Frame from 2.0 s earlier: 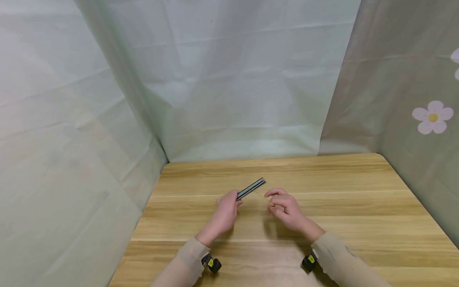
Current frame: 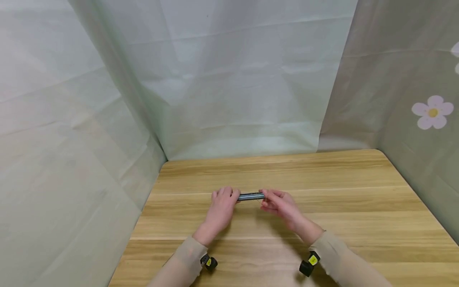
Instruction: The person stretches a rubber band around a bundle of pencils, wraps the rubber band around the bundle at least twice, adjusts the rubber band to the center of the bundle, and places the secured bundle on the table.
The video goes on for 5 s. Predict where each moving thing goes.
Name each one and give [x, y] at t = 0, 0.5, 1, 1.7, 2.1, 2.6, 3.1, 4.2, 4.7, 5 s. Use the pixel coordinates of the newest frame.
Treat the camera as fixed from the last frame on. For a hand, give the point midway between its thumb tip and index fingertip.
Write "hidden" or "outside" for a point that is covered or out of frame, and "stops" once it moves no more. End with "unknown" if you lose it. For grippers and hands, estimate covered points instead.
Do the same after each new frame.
bundle of dark pencils: [241, 197] [242, 199] [252, 205] [253, 205] [254, 204] [256, 204] stops
yellow rubber band: [262, 196] [261, 196] [259, 206] [259, 204] [260, 204] hidden hidden [262, 206] stops
left hand: [231, 200] [227, 202] [236, 205] [238, 206] [237, 209] [241, 208] [243, 209] stops
right hand: [254, 192] [260, 191] [253, 208] [261, 206] [263, 205] [253, 206] [255, 210] stops

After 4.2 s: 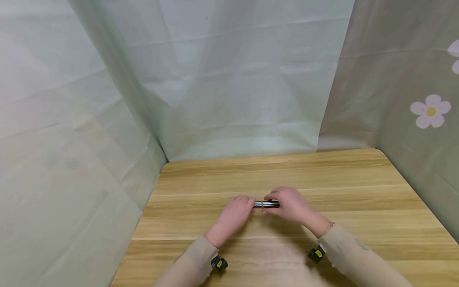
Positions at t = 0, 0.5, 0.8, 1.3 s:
right hand: [257, 208] [256, 210] [257, 210] [268, 207]

